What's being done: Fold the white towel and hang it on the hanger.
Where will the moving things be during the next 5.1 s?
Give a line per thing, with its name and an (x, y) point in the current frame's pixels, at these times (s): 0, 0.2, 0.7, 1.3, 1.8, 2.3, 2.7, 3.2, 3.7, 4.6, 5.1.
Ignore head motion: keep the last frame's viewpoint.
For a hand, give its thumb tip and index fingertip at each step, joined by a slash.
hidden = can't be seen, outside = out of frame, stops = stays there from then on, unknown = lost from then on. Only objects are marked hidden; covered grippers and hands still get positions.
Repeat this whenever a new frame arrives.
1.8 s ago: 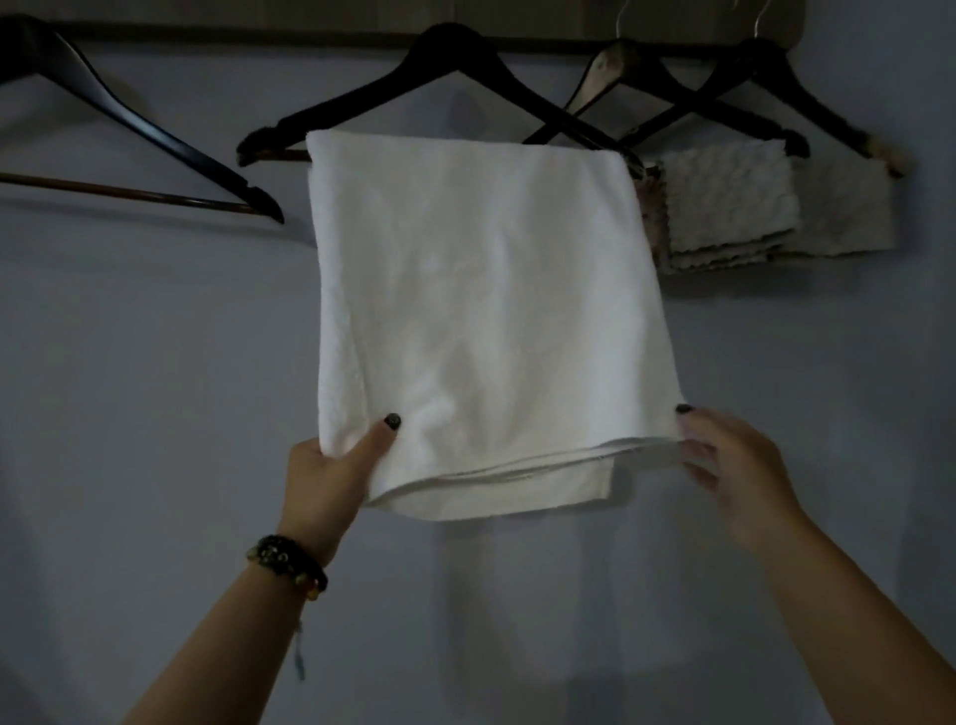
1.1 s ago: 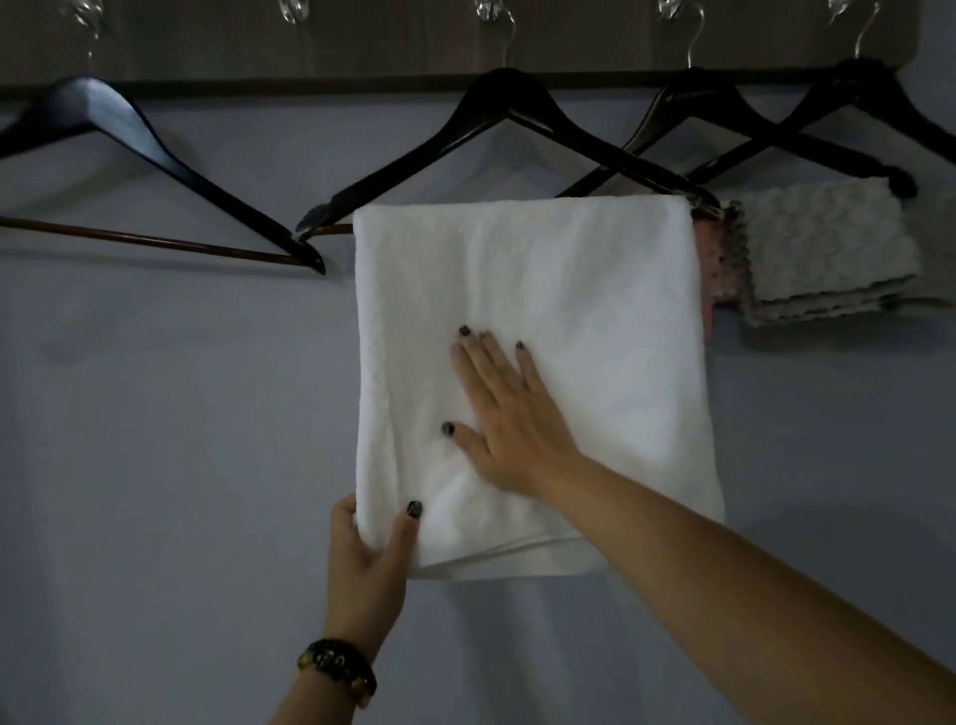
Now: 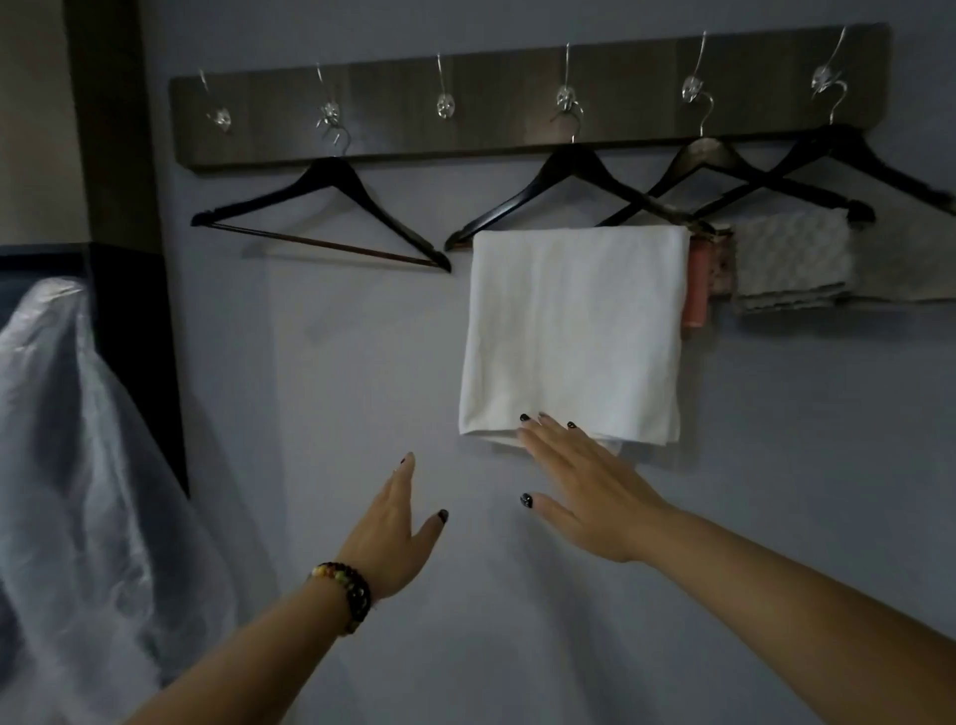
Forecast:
left hand: (444, 504)/(406, 446) (384, 596)/(356, 513) outside/(275, 665) outside outside outside outside outside outside (76, 703)/(90, 707) outside
right hand: (528, 492)/(523, 423) (473, 557)/(483, 475) outside/(413, 641) outside outside outside outside outside outside (116, 710)/(117, 701) (48, 643)/(49, 656)

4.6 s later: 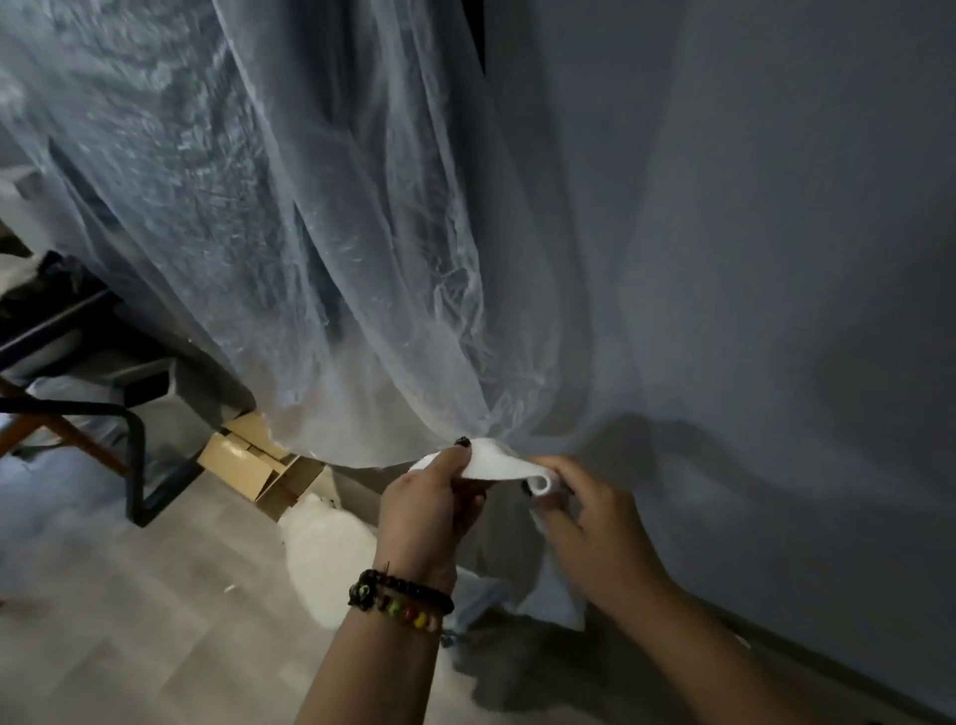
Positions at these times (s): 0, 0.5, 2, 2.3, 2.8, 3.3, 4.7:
white towel with yellow logo: (508, 531) (481, 629) outside outside outside outside outside
left hand: (465, 449)/(478, 453) (426, 543)/(431, 508) outside unknown
right hand: (525, 483)/(518, 467) (493, 453)/(499, 472) unknown

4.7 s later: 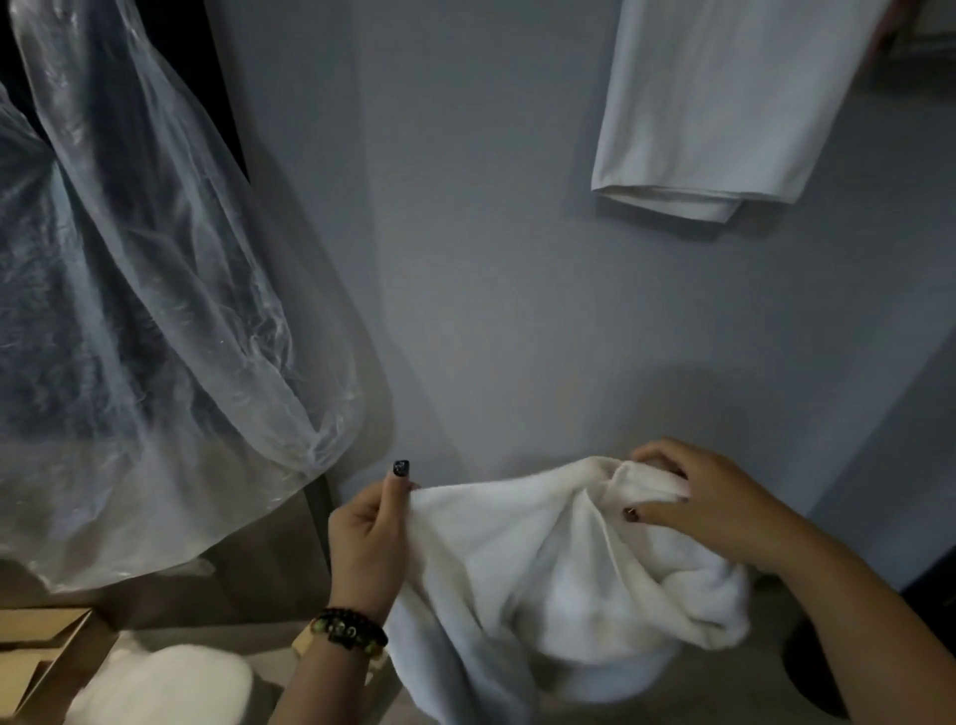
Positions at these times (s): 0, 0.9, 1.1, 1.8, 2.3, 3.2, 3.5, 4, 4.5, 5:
white towel with yellow logo: (553, 583) (495, 618) (479, 650) (527, 543) (492, 634) (524, 612) (572, 584) (566, 589) (514, 599) (497, 635)
left hand: (396, 472)/(424, 514) (422, 456)/(422, 500) (400, 450)/(406, 487) (447, 519)/(428, 556) (432, 459)/(452, 503) (426, 550)/(433, 557) (473, 565)/(464, 567) (399, 603)/(411, 617) (416, 541)/(453, 562) (454, 514)/(467, 524)
right hand: (622, 514)/(625, 471) (482, 483)/(460, 468) (442, 550)/(448, 527) (568, 382)/(593, 401) (471, 592)/(446, 488) (533, 481)/(569, 493) (614, 429)/(643, 457) (663, 410)/(659, 430) (590, 464)/(602, 478) (586, 520)/(588, 525)

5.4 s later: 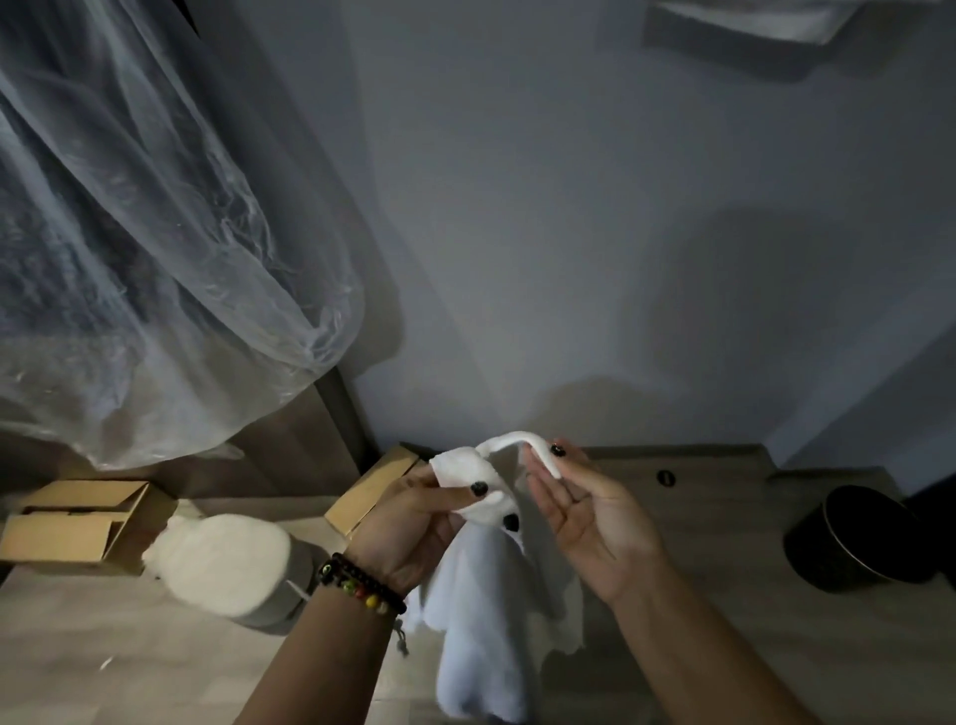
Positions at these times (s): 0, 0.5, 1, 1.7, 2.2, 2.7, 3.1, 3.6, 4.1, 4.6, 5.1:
white towel with yellow logo: (493, 583) (493, 589) (481, 587) (517, 602) (526, 537) (492, 475) (484, 496) (480, 558) (472, 588) (489, 612) (510, 594)
left hand: (485, 497)/(501, 474) (468, 462)/(477, 459) (463, 464)/(484, 462) (506, 468)/(512, 445) (499, 350)/(566, 335) (340, 212)/(419, 199) (461, 312)/(494, 322) (437, 384)/(410, 354) (417, 443)/(348, 450) (390, 463)/(461, 447) (469, 433)/(470, 451)
right hand: (547, 462)/(549, 444) (497, 488)/(497, 467) (468, 518)/(469, 497) (550, 509)/(554, 486) (532, 448)/(583, 447) (624, 488)/(662, 514) (512, 459)/(521, 392) (468, 407)/(506, 415) (471, 436)/(475, 407) (497, 449)/(497, 445) (527, 461)/(519, 457)

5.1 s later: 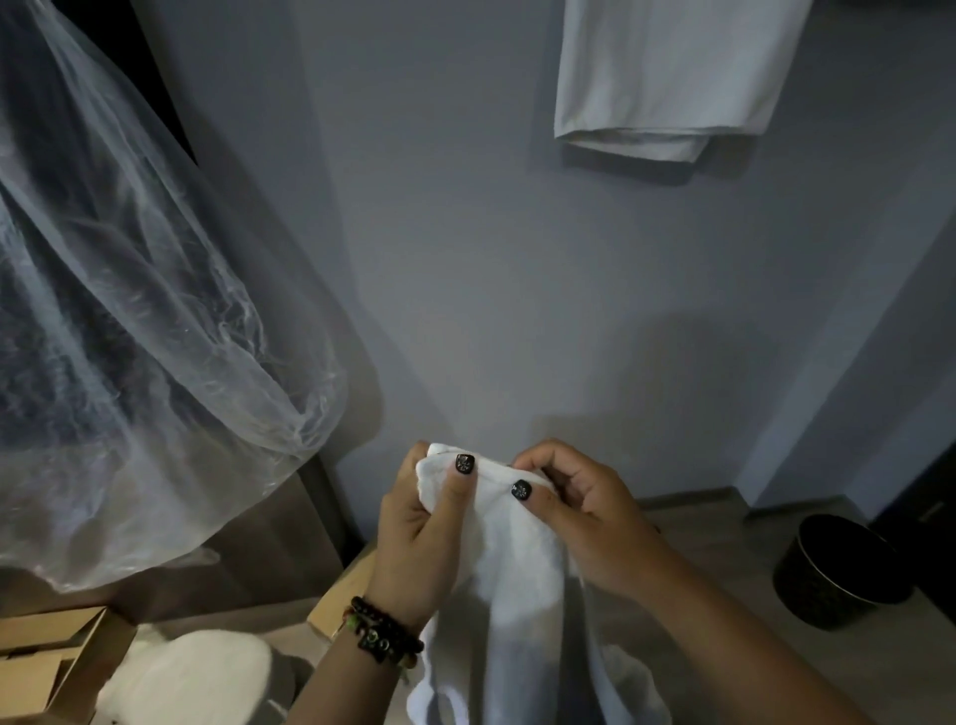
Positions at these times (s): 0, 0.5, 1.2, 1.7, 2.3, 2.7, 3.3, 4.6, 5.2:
white towel with yellow logo: (515, 598) (476, 577) (451, 547) (470, 543) (441, 558) (417, 546) (341, 603) (145, 650) (214, 653)
left hand: (468, 464)/(468, 487) (460, 427)/(444, 446) (362, 430)/(364, 427) (331, 360)/(343, 389) (373, 289)/(384, 321) (263, 310)/(287, 349) (226, 339)/(240, 386) (95, 428)/(86, 449) (203, 440)/(171, 456)
right hand: (515, 483)/(509, 485) (511, 514)/(542, 523) (501, 443)/(478, 432) (479, 402)/(482, 415) (496, 508)/(519, 499) (513, 474)/(495, 453) (432, 533)/(423, 538) (161, 549)/(228, 517) (266, 549)/(273, 549)

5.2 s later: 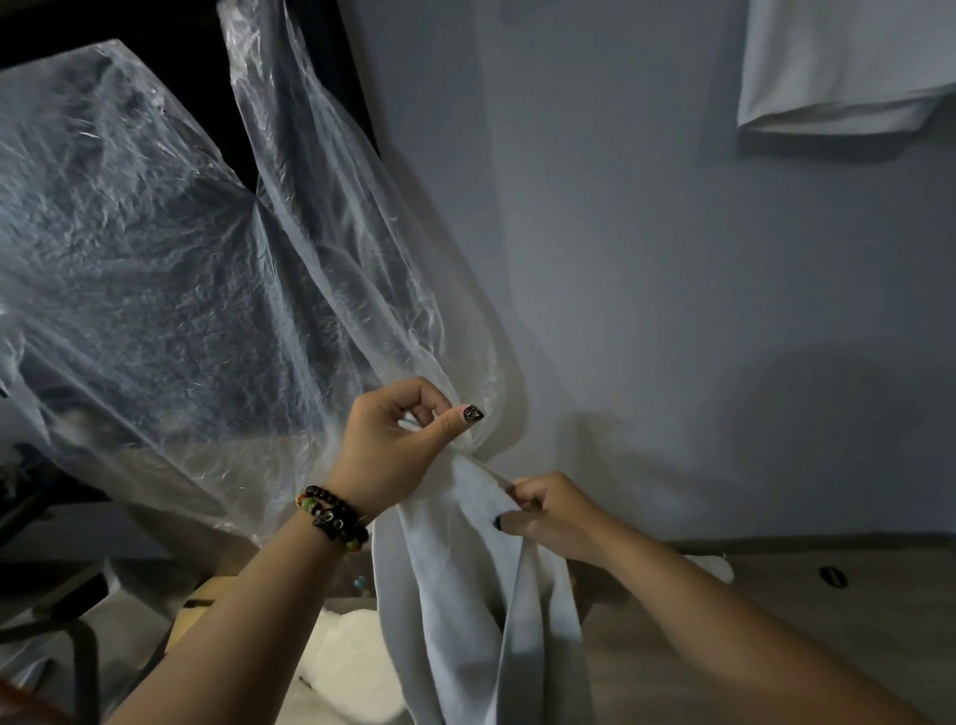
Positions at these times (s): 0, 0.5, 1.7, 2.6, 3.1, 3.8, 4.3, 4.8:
white towel with yellow logo: (478, 605) (563, 571) (787, 519) (725, 510) (689, 539) (689, 540) (707, 534) (689, 547)
left hand: (482, 410)/(450, 424) (504, 379)/(481, 403) (779, 421)/(759, 405) (640, 374)/(649, 368) (533, 419)/(541, 408) (540, 418)/(544, 411) (556, 423)/(559, 416) (546, 420)/(547, 418)
right hand: (493, 524)/(494, 525) (607, 498)/(593, 499) (762, 390)/(780, 388) (790, 497)/(788, 475) (828, 452)/(890, 463) (896, 464)/(879, 462) outside (881, 510)/(880, 479)

